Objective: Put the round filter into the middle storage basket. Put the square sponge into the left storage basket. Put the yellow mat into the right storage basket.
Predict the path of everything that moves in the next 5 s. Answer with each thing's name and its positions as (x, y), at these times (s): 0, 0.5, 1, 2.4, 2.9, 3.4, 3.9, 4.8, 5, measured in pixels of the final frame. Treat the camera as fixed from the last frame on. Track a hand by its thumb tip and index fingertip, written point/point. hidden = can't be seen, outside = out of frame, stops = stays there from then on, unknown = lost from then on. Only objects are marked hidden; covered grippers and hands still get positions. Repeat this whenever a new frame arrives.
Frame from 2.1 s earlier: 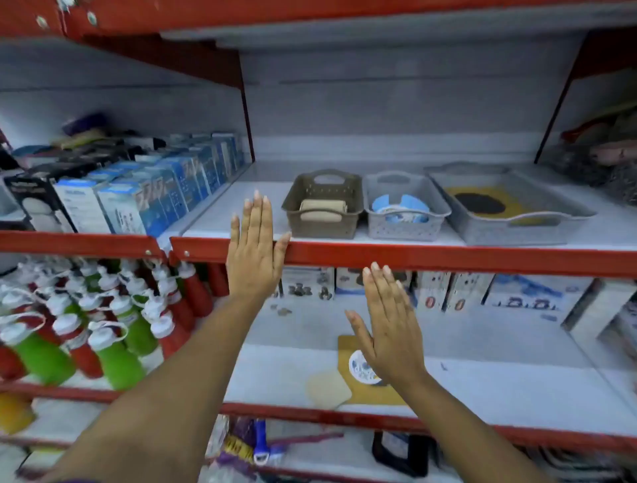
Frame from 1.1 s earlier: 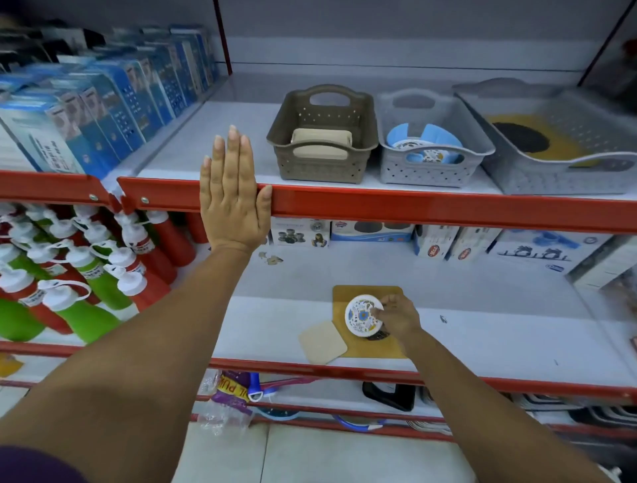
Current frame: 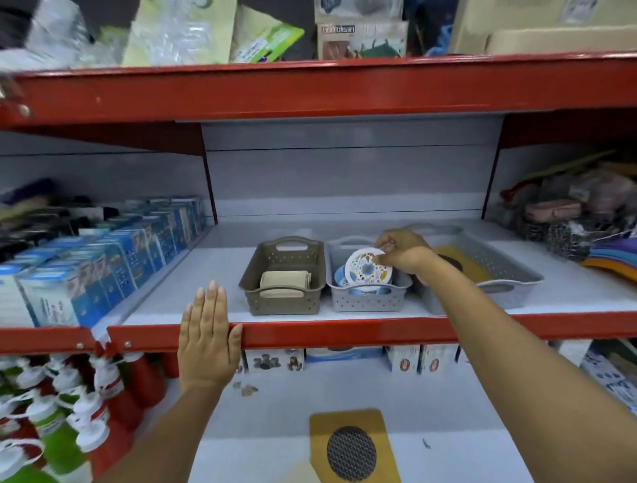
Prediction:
beige square sponge: (301, 475) (301, 475) (301, 475) (293, 241) (283, 280) stops
yellow mat with black mesh circle: (351, 452) (351, 452) (351, 452) (351, 452) (351, 452) (351, 452) (351, 452) (381, 457) (411, 392)
left hand: (234, 320)/(213, 285) (233, 321)/(215, 287) (232, 320)/(211, 289) (231, 321)/(213, 287) (231, 323)/(214, 287) (258, 358)/(238, 321) (335, 468)/(312, 449) (337, 478)/(327, 445) (366, 418)/(356, 386)
right hand: (373, 259)/(375, 248) (374, 254)/(371, 244) (306, 435)/(311, 416) (297, 234)/(303, 220) (289, 267)/(289, 261) (296, 344)/(308, 303) (366, 454)/(390, 437) (440, 470)/(436, 453) (478, 404)/(471, 385)

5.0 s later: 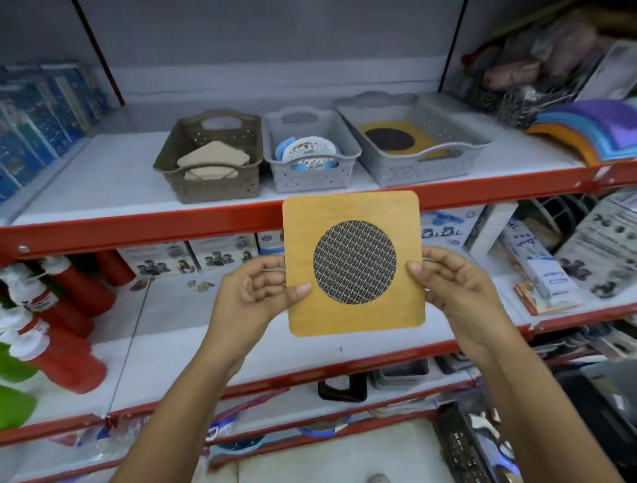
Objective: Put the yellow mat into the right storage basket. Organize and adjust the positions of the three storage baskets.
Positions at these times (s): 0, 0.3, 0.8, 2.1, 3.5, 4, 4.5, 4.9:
beige square sponge: (213, 158) (213, 158) (213, 158) (213, 158) (213, 158) (213, 158) (234, 169) (220, 164)
yellow mat with black mesh circle: (354, 262) (419, 156) (425, 107) (393, 148) (390, 141) stops
left hand: (310, 289)/(300, 262) (381, 177)/(355, 139) (424, 124)/(412, 105) (395, 166)/(408, 147) (316, 145)/(310, 154) (302, 155)/(306, 139) (242, 137)/(253, 134) (211, 151)/(212, 158)
right hand: (415, 263)/(411, 249) (485, 151)/(486, 130) (456, 119)/(438, 98) (423, 160)/(402, 147) (323, 140)/(314, 136) (326, 149)/(309, 141) (261, 128)/(240, 124) (220, 143)/(210, 152)

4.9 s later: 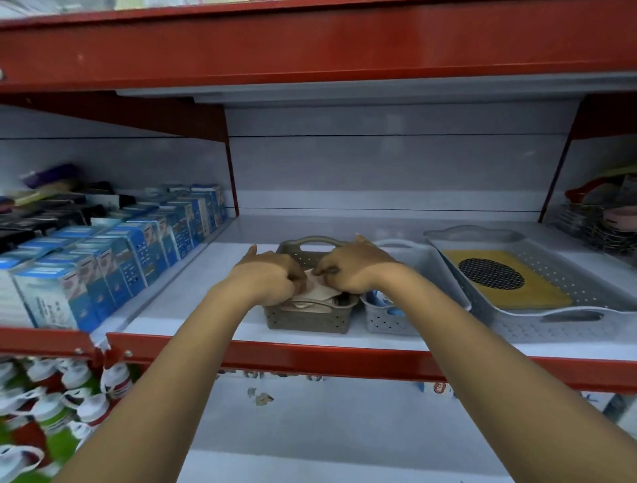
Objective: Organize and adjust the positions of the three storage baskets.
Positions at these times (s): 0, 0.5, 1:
left hand: (309, 278)/(307, 282) (300, 283)/(311, 280) (358, 307)/(355, 310)
right hand: (319, 271)/(307, 275) (316, 288)/(323, 294) (384, 309)/(386, 322)

